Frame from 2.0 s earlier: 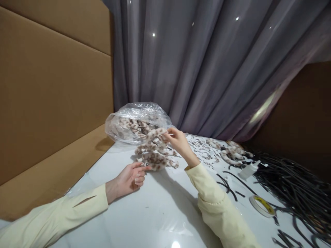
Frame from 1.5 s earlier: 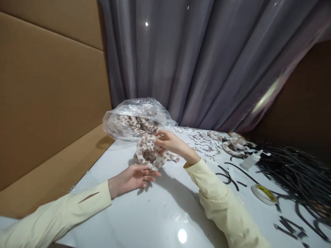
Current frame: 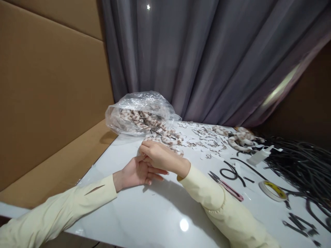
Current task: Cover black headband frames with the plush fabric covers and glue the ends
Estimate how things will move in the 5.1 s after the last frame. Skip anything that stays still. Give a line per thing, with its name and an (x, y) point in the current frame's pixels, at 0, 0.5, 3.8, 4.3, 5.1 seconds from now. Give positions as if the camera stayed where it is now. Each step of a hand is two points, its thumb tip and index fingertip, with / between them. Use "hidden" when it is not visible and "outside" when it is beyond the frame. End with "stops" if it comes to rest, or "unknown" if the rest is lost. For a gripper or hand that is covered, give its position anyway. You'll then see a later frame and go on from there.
spotted plush fabric cover: (143, 152) (143, 150) (161, 163) stops
left hand: (152, 156)/(162, 167) (152, 153)/(161, 167) (166, 172)/(150, 187) stops
right hand: (147, 153)/(145, 157) (148, 152)/(148, 154) outside (317, 175)/(319, 164) (312, 170)/(313, 166)

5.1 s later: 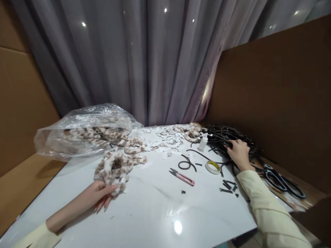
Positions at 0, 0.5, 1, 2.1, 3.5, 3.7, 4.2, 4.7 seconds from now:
spotted plush fabric cover: (116, 176) (115, 176) (118, 177) (119, 179) (121, 174) (123, 171) (120, 170) (120, 174)
small bunch of black headband frames: hidden (238, 141) (244, 139) (255, 126) (158, 154) (154, 155) stops
left hand: (120, 184)/(105, 210) (120, 189)/(103, 210) (117, 194)/(103, 204) (119, 195)/(107, 205) (115, 190)/(106, 199) (115, 180)/(106, 188) (109, 174)/(106, 182) (105, 179)/(103, 179)
right hand: (226, 144)/(227, 141) (236, 140)/(236, 137) (242, 141)/(242, 134) (255, 126)/(251, 122) (169, 143)/(168, 147) (175, 152)/(172, 154) (171, 169)/(168, 166) (164, 180)/(159, 181)

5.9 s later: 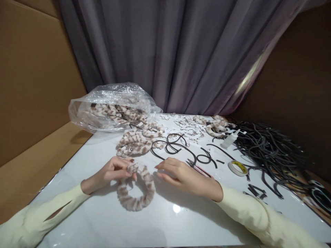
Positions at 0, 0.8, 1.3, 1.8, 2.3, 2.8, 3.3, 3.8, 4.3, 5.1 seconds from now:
spotted plush fabric cover: (136, 188) (136, 201) (140, 197) (141, 196) (140, 196) (144, 201) (146, 207) (146, 204) (148, 198) (143, 193)
left hand: (132, 173)/(123, 182) (144, 173)/(142, 172) (142, 168)/(139, 175) (142, 171)/(136, 177) (142, 173)/(135, 176) (142, 185)/(136, 187) (139, 194)/(145, 191) (136, 192)/(145, 191) (138, 194)/(148, 193) (136, 185)/(148, 178)
right hand: (161, 176)/(155, 171) (148, 181)/(147, 177) (149, 176)/(146, 176) (153, 176)/(149, 184) (150, 192)/(152, 195) (146, 177)/(150, 179) (145, 187)/(150, 184) (143, 186)/(150, 173) (146, 182)/(149, 172) (152, 177)/(146, 173)

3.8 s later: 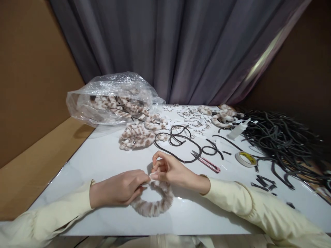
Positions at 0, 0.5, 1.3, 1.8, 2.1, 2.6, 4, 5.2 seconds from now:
spotted plush fabric cover: (152, 196) (154, 190) (149, 185) (148, 188) (147, 180) (139, 175) stops
black headband frame: (178, 160) (178, 160) (178, 160) (178, 160) (178, 160) (178, 160) (204, 143) (196, 162)
left hand: (141, 185)/(150, 184) (143, 186)/(153, 185) (141, 178)/(153, 171) (143, 178)/(150, 175) (146, 166)/(146, 161) (143, 158)/(138, 168) (143, 159)/(140, 168) (144, 160)/(142, 169)
right hand: (148, 179)/(155, 165) (151, 175)/(154, 164) (157, 170)/(151, 166) (155, 175)/(147, 177) (156, 165)/(155, 171) (169, 155)/(171, 157) (207, 120)/(200, 91) (187, 131)/(194, 135)

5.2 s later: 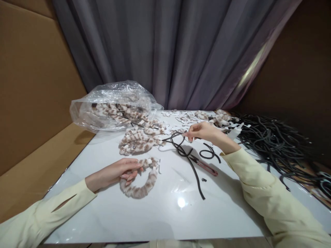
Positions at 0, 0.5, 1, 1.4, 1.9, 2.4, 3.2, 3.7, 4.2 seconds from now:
spotted plush fabric cover: (139, 179) (139, 179) (139, 179) (139, 179) (139, 179) (139, 179) (136, 182) (142, 179) (160, 167)
black headband frame: (192, 165) (192, 167) (199, 165) (199, 161) (198, 141) (202, 116) (203, 146) hidden hidden
small bunch of black headband frames: (177, 141) (173, 147) (182, 146) (186, 146) (184, 149) stops
left hand: (143, 164)/(141, 173) (143, 163)/(141, 173) (143, 163)/(142, 173) (143, 164)/(141, 174) (143, 163)/(141, 173) (143, 164)/(141, 174) (140, 169)/(142, 173) (160, 161)/(152, 170) (167, 150)/(166, 154)
right hand: (184, 136)/(191, 139) (169, 143)/(168, 139) (177, 149)/(168, 144) (187, 144)/(175, 141) (200, 116)/(196, 107) (202, 122)/(193, 109) (192, 140)/(181, 123) (198, 146)/(194, 153) (187, 146)/(163, 143)

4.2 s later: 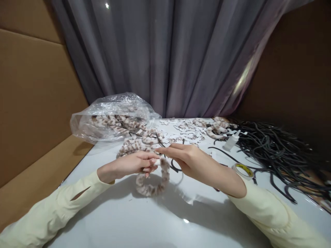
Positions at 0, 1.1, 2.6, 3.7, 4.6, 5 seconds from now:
spotted plush fabric cover: (153, 179) (157, 179) (154, 176) (159, 166) (161, 171) (160, 165)
black headband frame: hidden (163, 160) (162, 161) (173, 154) (169, 157) (176, 158)
left hand: (160, 161)/(160, 165) (158, 166)/(158, 170) (161, 158)/(160, 163) (162, 162)/(160, 161) (168, 159)/(164, 160) (162, 157)/(160, 157)
right hand: (179, 157)/(156, 154) (164, 166)/(168, 173) (165, 161)/(162, 162) (164, 164)/(163, 164) (164, 163)/(171, 169) (173, 160)/(173, 163)

